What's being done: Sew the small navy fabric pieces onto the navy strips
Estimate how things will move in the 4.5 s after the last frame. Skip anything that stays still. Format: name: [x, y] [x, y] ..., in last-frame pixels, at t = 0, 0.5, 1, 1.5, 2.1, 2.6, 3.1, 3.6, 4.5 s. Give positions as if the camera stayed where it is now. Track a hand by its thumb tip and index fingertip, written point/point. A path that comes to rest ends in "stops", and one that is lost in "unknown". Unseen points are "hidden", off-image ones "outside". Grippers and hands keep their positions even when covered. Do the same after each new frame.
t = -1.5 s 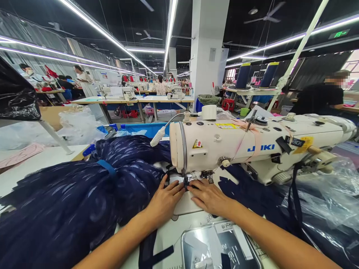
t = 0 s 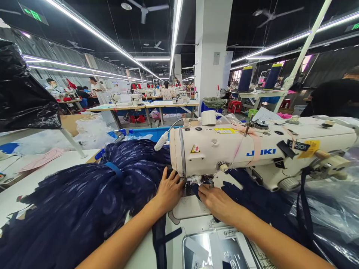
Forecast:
navy fabric strip: [159, 232] [160, 230] [164, 224] [166, 223] [171, 232] [176, 238] [190, 208] [187, 205] [186, 210]
white printed label: [246, 250] [246, 250] [246, 250] [246, 250] [246, 250] [246, 246] [253, 243] [190, 216] [191, 204]
left hand: [181, 187]/[184, 184] [182, 187]/[184, 185] [182, 183]/[184, 181] [182, 183]/[183, 180] [166, 235]/[167, 242] [160, 237]/[162, 249] [201, 209]/[194, 214] [199, 207]/[191, 215] [197, 212]/[191, 217]
right hand: [206, 199]/[202, 200] [205, 202]/[199, 202] [201, 199]/[196, 199] [205, 190]/[199, 190] [205, 193]/[203, 190] [248, 252]/[256, 254] [251, 240]/[246, 250] [198, 207]/[196, 211] [192, 207]/[197, 210]

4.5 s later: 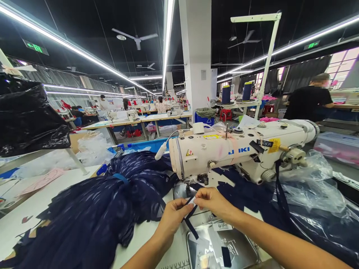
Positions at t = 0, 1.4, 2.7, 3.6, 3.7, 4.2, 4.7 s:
navy fabric strip: [188, 205] [188, 192] [186, 202] [189, 203] [188, 202] [193, 199] [194, 197]
left hand: [196, 203]/[192, 211] [186, 201]/[185, 207] [185, 205]/[185, 209] [187, 206]/[186, 211] [186, 207]/[185, 211] [192, 206]/[193, 209] [193, 204]/[195, 206]
right hand: [192, 201]/[197, 204] [217, 165]/[212, 162] [196, 198]/[196, 203] [194, 204]/[189, 207] [196, 207]/[192, 209] [202, 197]/[192, 195] [202, 196]/[191, 192]

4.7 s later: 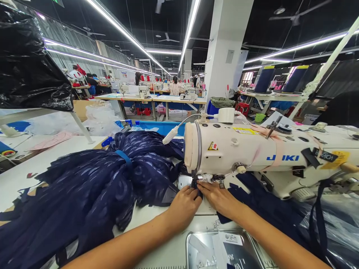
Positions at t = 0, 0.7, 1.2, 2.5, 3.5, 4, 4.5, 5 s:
navy fabric strip: [199, 193] [195, 187] [183, 184] [189, 183] stops
left hand: [196, 200]/[197, 203] [197, 194]/[198, 197] [172, 187]/[183, 178] [181, 196]/[193, 191] [185, 184]/[190, 180] stops
right hand: [207, 194]/[196, 186] [207, 190]/[196, 182] [200, 198]/[194, 192] [199, 196]/[194, 189] [208, 201]/[205, 196] [212, 200]/[206, 203] [213, 202]/[205, 205] [208, 202]/[203, 205]

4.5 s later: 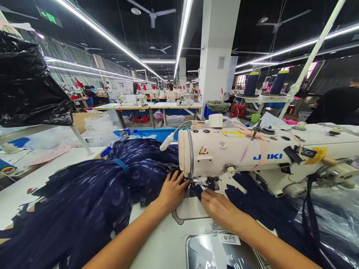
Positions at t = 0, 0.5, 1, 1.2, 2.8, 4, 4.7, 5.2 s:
navy fabric strip: hidden hidden hidden hidden [165, 200] [154, 218] [162, 211] [162, 208]
small navy fabric piece: hidden hidden hidden hidden hidden [211, 188] [202, 197] [197, 194]
right hand: [211, 205]/[204, 208] [207, 206]/[202, 209] [204, 205]/[199, 207] [208, 201]/[202, 204] [166, 190]/[164, 181] [212, 194]/[209, 194] [207, 199]/[205, 201] [200, 194]/[199, 199]

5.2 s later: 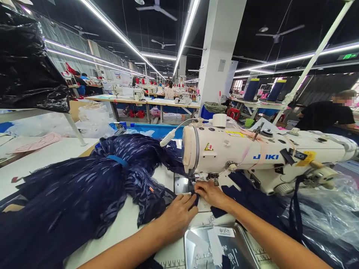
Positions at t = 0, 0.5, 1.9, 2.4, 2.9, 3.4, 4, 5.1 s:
navy fabric strip: [160, 202] [159, 204] [160, 202] [160, 200] [157, 191] [157, 192] [154, 190] [154, 184]
small navy fabric piece: [195, 190] [193, 188] [192, 184] [192, 182] [191, 183] [192, 184] [192, 184] [195, 186]
left hand: [192, 216]/[194, 212] [187, 214]/[195, 210] [193, 202]/[196, 197] [192, 198]/[196, 193] [182, 192]/[190, 192] [183, 195]/[193, 193] [181, 196]/[191, 192] [181, 185]/[182, 186]
right hand: [198, 190]/[196, 195] [198, 189]/[197, 193] [205, 189]/[192, 186] [203, 186]/[192, 183] [197, 195]/[191, 190] [199, 192]/[193, 191] [198, 194]/[193, 192] [195, 179]/[191, 178]

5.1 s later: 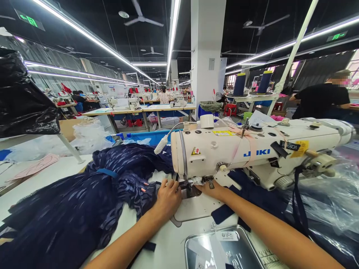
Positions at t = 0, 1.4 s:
navy fabric strip: [151, 194] [153, 183]
left hand: [180, 192]/[181, 193] [178, 185]/[183, 185]
right hand: [194, 183]/[189, 182] [199, 190]/[192, 188]

